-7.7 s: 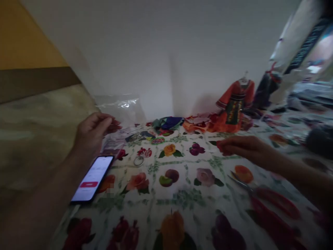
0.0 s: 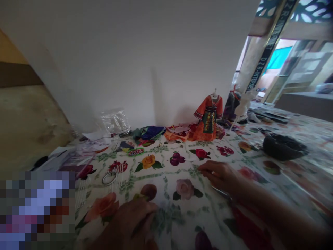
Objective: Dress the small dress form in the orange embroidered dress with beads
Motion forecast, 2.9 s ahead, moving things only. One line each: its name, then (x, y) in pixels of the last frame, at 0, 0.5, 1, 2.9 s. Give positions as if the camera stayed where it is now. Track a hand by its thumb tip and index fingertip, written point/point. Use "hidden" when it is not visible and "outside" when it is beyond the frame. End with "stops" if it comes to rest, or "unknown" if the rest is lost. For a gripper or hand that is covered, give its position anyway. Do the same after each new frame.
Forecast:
pink and orange doll dress: (177, 133) (177, 133) (177, 133) (179, 115)
right hand: (203, 172)/(197, 173) (209, 162)/(204, 161) (209, 162)/(203, 162) (211, 163)/(205, 165)

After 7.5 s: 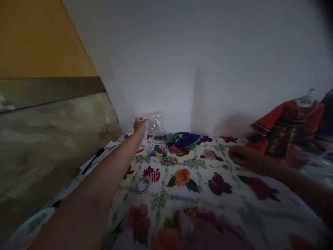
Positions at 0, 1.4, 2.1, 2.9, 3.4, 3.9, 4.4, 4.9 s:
clear plastic bag: (155, 124) (266, 212) (306, 209) (286, 213) (284, 215) (274, 204) outside outside
left hand: (147, 117)/(144, 118) (224, 155)/(218, 156) (299, 163)/(269, 180) (277, 213)/(271, 182) (266, 223)/(272, 199) (260, 198)/(244, 187) (312, 220)/(304, 170) outside
right hand: (231, 158)/(235, 161) outside outside (328, 221)/(318, 216) (327, 220)/(315, 215) (320, 221)/(305, 213) outside outside

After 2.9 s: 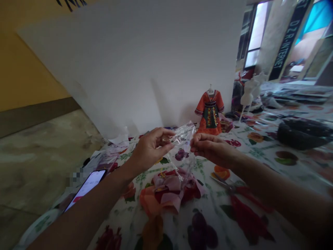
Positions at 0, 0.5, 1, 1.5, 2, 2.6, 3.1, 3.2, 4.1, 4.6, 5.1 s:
clear plastic bag: (182, 146) (182, 147) (179, 144) (180, 155) (181, 155) (179, 162) (180, 168) (178, 166) (181, 143) (182, 135) (182, 137)
left hand: (175, 145)/(175, 135) (173, 152)/(175, 142) (168, 142)/(167, 141) (184, 143)/(183, 125) (187, 141)/(194, 136) (184, 143)/(181, 145) (186, 147)/(174, 146) (181, 146)/(178, 142) (174, 136)/(171, 136) (176, 138)/(168, 135) (171, 135)/(171, 135)
right hand: (196, 143)/(197, 144) (196, 143)/(196, 144) (195, 145)/(195, 145) (190, 158)/(191, 159) (194, 161)/(195, 161) (195, 163)/(194, 162) (194, 165)/(195, 163) (193, 164)/(194, 162) (194, 156)/(197, 156) (195, 148)/(198, 148) (194, 150)/(196, 150)

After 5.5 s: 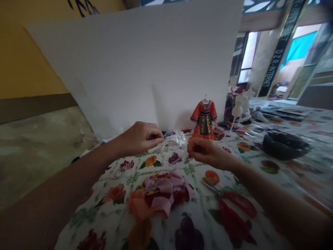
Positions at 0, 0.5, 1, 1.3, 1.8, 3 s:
clear plastic bag: (176, 142) (179, 142) (173, 148) (173, 149) (176, 145) (199, 156)
left hand: (163, 141)/(162, 145) (168, 143)/(163, 146) (157, 152)/(156, 152) (165, 132)/(163, 140) (178, 141)/(175, 143) (197, 143)/(199, 144)
right hand: (190, 156)/(192, 156) (188, 151)/(191, 151) (190, 158)/(193, 158) (191, 155)/(195, 156) (202, 139)/(206, 141) (206, 143)/(201, 144)

